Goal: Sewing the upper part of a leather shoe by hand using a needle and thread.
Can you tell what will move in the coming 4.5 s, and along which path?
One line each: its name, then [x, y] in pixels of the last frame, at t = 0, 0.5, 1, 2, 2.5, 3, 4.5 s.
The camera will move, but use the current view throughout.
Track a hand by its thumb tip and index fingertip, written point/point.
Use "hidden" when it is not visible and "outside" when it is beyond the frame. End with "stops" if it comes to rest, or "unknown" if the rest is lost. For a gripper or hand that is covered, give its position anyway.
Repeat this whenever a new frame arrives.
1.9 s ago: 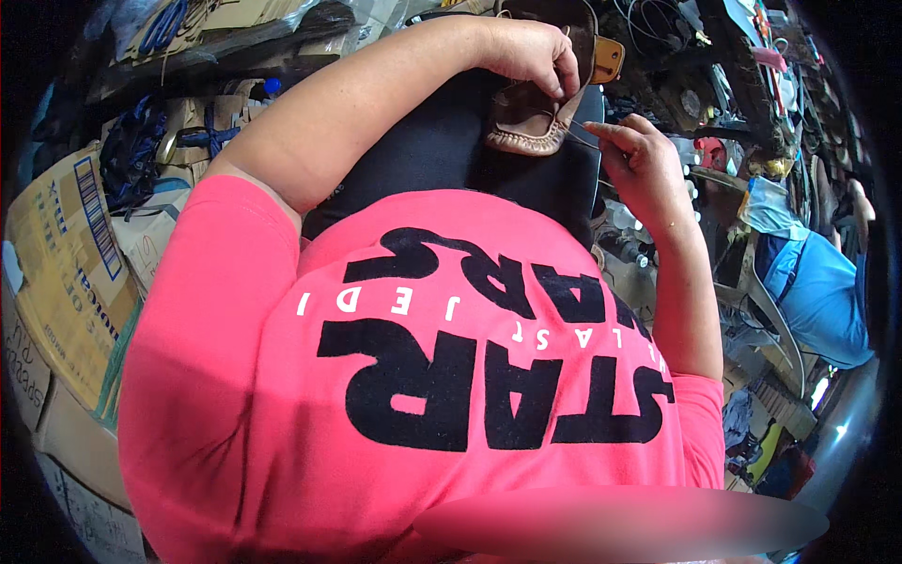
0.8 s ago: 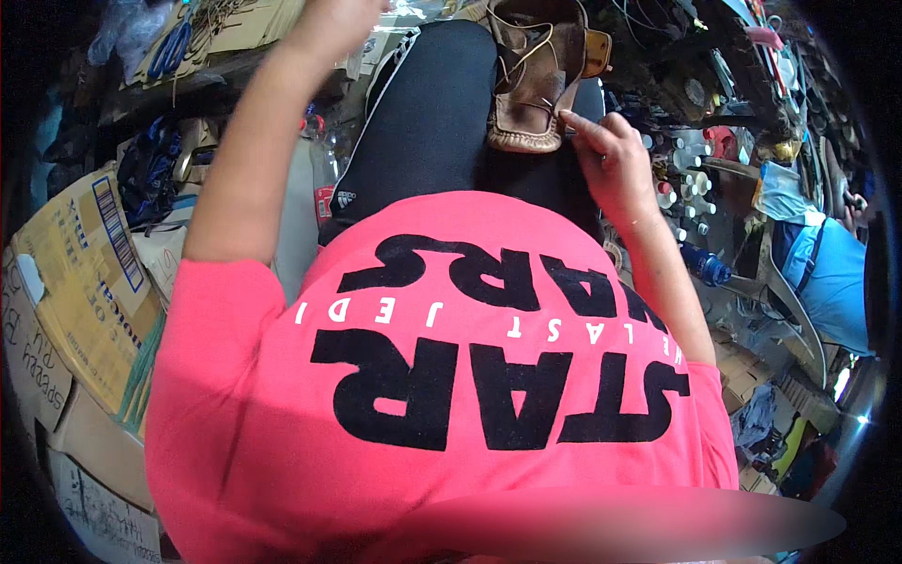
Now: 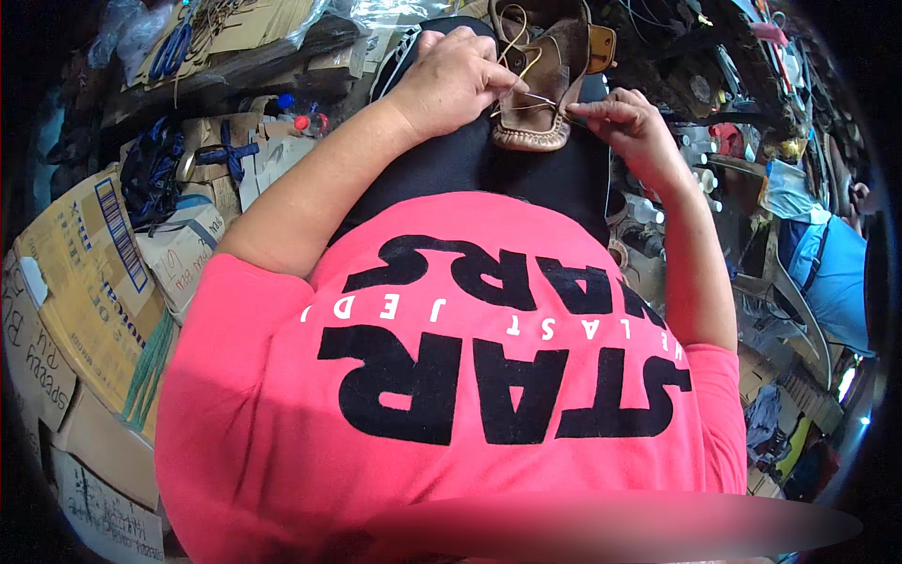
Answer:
tan waxed thread: [533, 65] [533, 69] [531, 69] [544, 69] [562, 101] [586, 100] [588, 101]
steel sewing needle: [537, 97] [540, 101] [541, 102] [568, 108] [584, 109] [620, 94] hidden
left hand: [498, 89]/[517, 90] [502, 92]/[530, 92] [502, 94]/[530, 94] [537, 102]/[534, 89] [523, 100]/[523, 93] [542, 107]/[537, 102] [568, 100]/[554, 68]
right hand: [595, 122]/[574, 105] [595, 116]/[574, 106] [595, 119]/[572, 105] [574, 114]/[568, 97] [590, 120]/[594, 116] [635, 86]/[643, 78] [610, 140]/[607, 139]

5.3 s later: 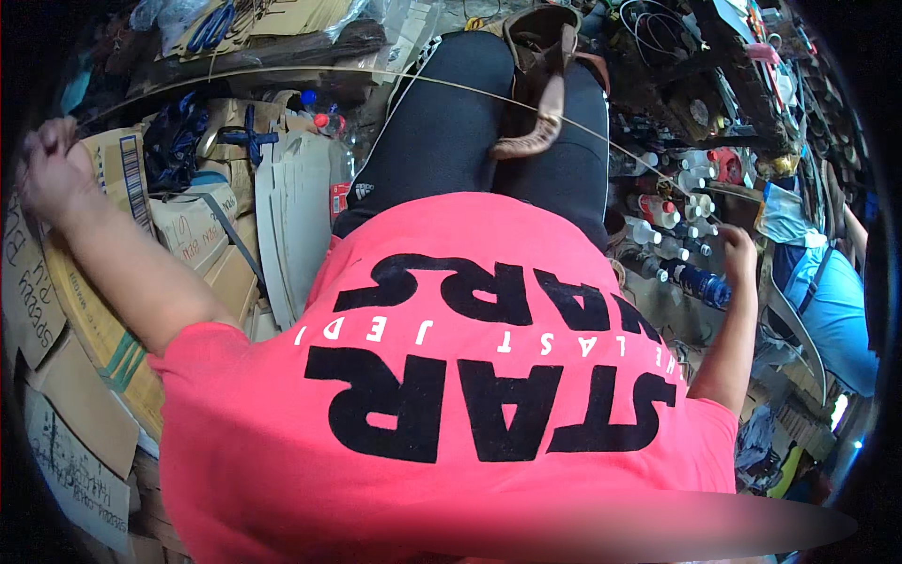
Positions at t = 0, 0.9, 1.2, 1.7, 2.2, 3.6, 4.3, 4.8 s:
brown leather moccasin shoe: [538, 79] [552, 92] [550, 94] [548, 98] stops
tan waxed thread: [521, 104] [554, 123] [551, 126] [557, 128] [560, 136] [545, 120] [545, 120] [577, 134]
left hand: [77, 93]/[79, 88] [566, 125]/[560, 111] [555, 124]/[567, 119] [543, 128]/[561, 122] [545, 126]/[557, 117] [450, 119]/[440, 113] [443, 7]/[431, 41] [573, 111]/[570, 86]
right hand: [718, 236]/[717, 227] [584, 133]/[580, 123] [580, 146]/[578, 134] [586, 139]/[576, 134] [593, 155]/[578, 138] [728, 173]/[713, 153] [633, 192]/[631, 204] [589, 134]/[596, 127]

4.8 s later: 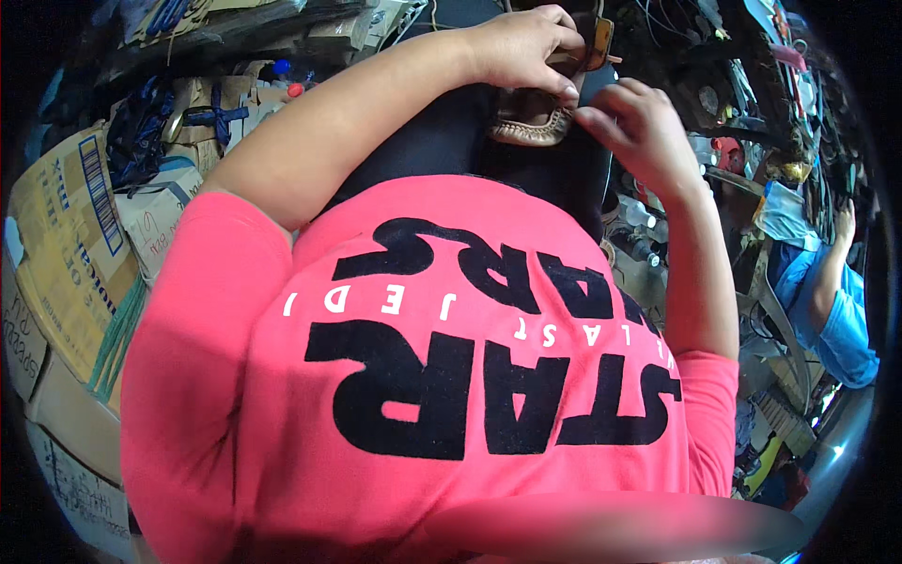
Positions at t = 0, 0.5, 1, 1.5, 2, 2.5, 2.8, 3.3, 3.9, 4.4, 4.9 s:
brown leather moccasin shoe: [541, 73] [549, 64] [546, 72] [552, 75] [550, 74] [547, 70] [549, 72] [554, 68] [554, 67] [556, 65] [562, 64]
tan waxed thread: [575, 113] [591, 132] [589, 128] [591, 127] [591, 126] [582, 88] [535, 70] [543, 81] [545, 78] [544, 66] [536, 37]
steel sewing needle: hidden hidden [580, 108] [590, 105] [585, 102] [573, 103] [569, 100] [562, 97] [560, 97] [545, 92] [556, 101]
steel sewing needle: hidden hidden hidden hidden hidden hidden hidden [549, 93] [554, 94] [580, 102] [572, 106]
left hand: [573, 87]/[571, 57] [572, 98]/[579, 68] [557, 85]/[569, 77] [564, 82]/[580, 85] [570, 91]/[583, 87] [565, 85]/[584, 80] [508, 53]/[531, 47] [516, 85]/[538, 83] [516, 86]/[539, 84] [525, 92]/[543, 83] [545, 97]/[549, 89]
right hand: [590, 115]/[598, 106] [604, 158]/[622, 165] [611, 128]/[595, 109] [619, 129]/[606, 112] [609, 121]/[600, 106] [584, 112]/[587, 104] [596, 126]/[584, 107] [603, 120]/[581, 98] [600, 112]/[578, 99] [589, 120]/[577, 97] [574, 112]/[574, 101]

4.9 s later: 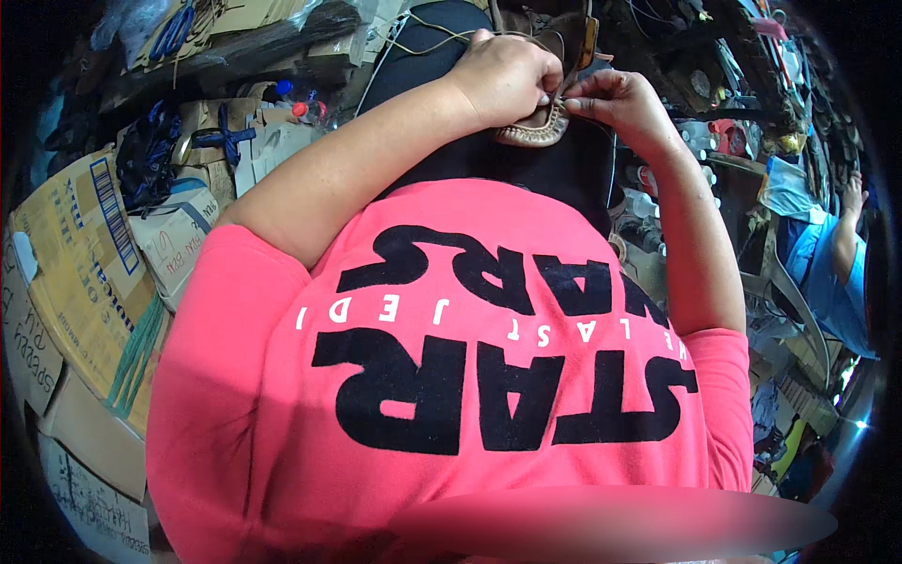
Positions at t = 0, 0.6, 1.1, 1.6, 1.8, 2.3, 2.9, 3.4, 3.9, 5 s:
brown leather moccasin shoe: [552, 62] [546, 58] [544, 57] [538, 60] [538, 60] [538, 60] [541, 71] [535, 84] [534, 83] [534, 68]
tan waxed thread: [524, 38] [586, 112] [579, 112] [591, 87] [574, 93] [535, 88] [563, 98] [556, 98] [548, 94] [536, 87]
steel sewing needle: [551, 99] hidden hidden [570, 86] hidden hidden hidden hidden hidden hidden
steel sewing needle: [567, 102] [605, 121] [602, 120] [598, 120] [596, 119] hidden hidden hidden hidden hidden
left hand: [540, 95]/[543, 87] [527, 88]/[530, 86] [527, 92]/[531, 91] [540, 76]/[532, 75] [512, 125]/[503, 116] [467, 66]/[474, 32] [552, 98]/[559, 85] [535, 81]/[547, 81] [544, 75]/[560, 57] outside/[414, 20]
right hand: [569, 107]/[568, 97] [613, 123]/[617, 123] [595, 97]/[591, 91] [687, 50]/[661, 46] [625, 115]/[621, 117] [634, 121]/[625, 109] [582, 113]/[579, 100] [579, 111]/[570, 105] [569, 96]/[562, 84] [623, 148]/[630, 162]

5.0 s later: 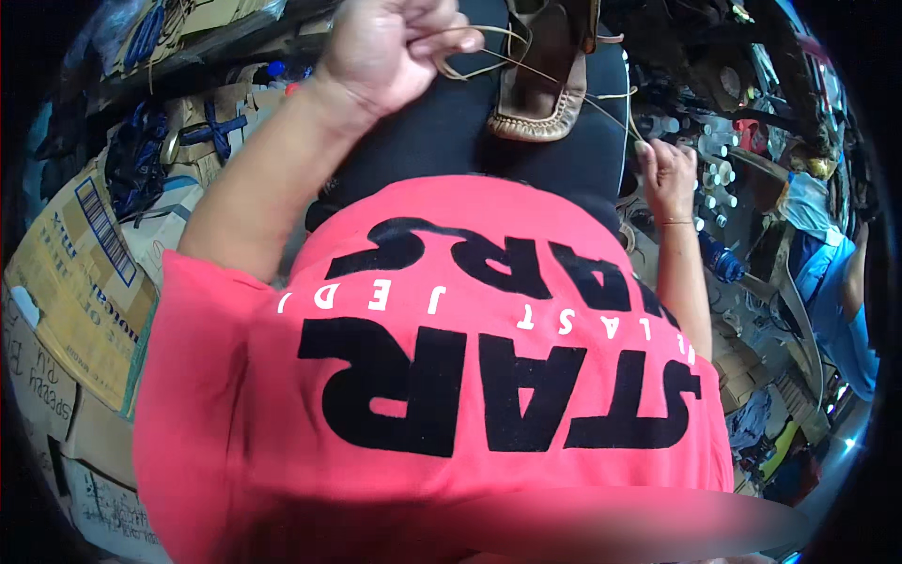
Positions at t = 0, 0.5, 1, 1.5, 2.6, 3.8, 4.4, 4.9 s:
brown leather moccasin shoe: [544, 62] [544, 62] [553, 60] [549, 56] [552, 53] stops
tan waxed thread: [547, 78] [549, 75] [587, 90] [604, 115] [601, 115] [537, 63] [555, 70] [557, 74]
steel sewing needle: hidden hidden hidden hidden [595, 94] [574, 84] stops
left hand: outside/[398, 8] outside [575, 64]/[584, 44] [588, 75]/[593, 50] [578, 64]/[596, 60] [484, 38]/[522, 27] [527, 69]/[544, 65] [537, 65]/[551, 64]
right hand: [640, 143]/[647, 157] [716, 147]/[707, 127] [589, 110]/[598, 106] [626, 121]/[632, 128] [615, 112]/[610, 96] [601, 116]/[588, 94] [622, 106]/[590, 81] [613, 97]/[588, 79]

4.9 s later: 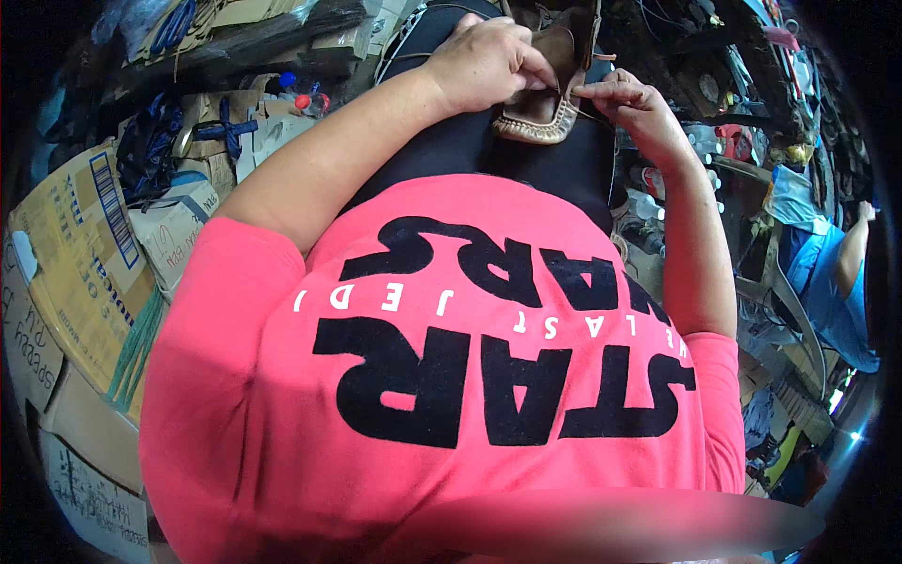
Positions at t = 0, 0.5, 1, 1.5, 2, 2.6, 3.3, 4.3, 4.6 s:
tan waxed thread: [550, 85] [544, 68] [558, 101] [579, 102] [584, 101] [543, 77] [524, 80] [546, 86] [538, 93]
steel sewing needle: [562, 92] [545, 87] [545, 90] [546, 93] [529, 76] [497, 45] hidden hidden hidden
steel sewing needle: [555, 89] [578, 97] [569, 94] [592, 109] hidden hidden hidden hidden hidden
left hand: [532, 77]/[545, 76] [527, 91]/[536, 78] [558, 90]/[558, 78] [543, 86]/[544, 83] [532, 86]/[532, 82] [478, 44]/[480, 37] [274, 92]/[266, 81] [562, 85]/[568, 74] [552, 88]/[565, 80]
right hand: [601, 105]/[578, 89] [585, 110]/[576, 86] [572, 98]/[577, 95] [601, 120]/[604, 115] [605, 94]/[606, 80] [676, 73]/[666, 71] [724, 197]/[722, 190] [586, 101]/[585, 90] [590, 115]/[581, 101]

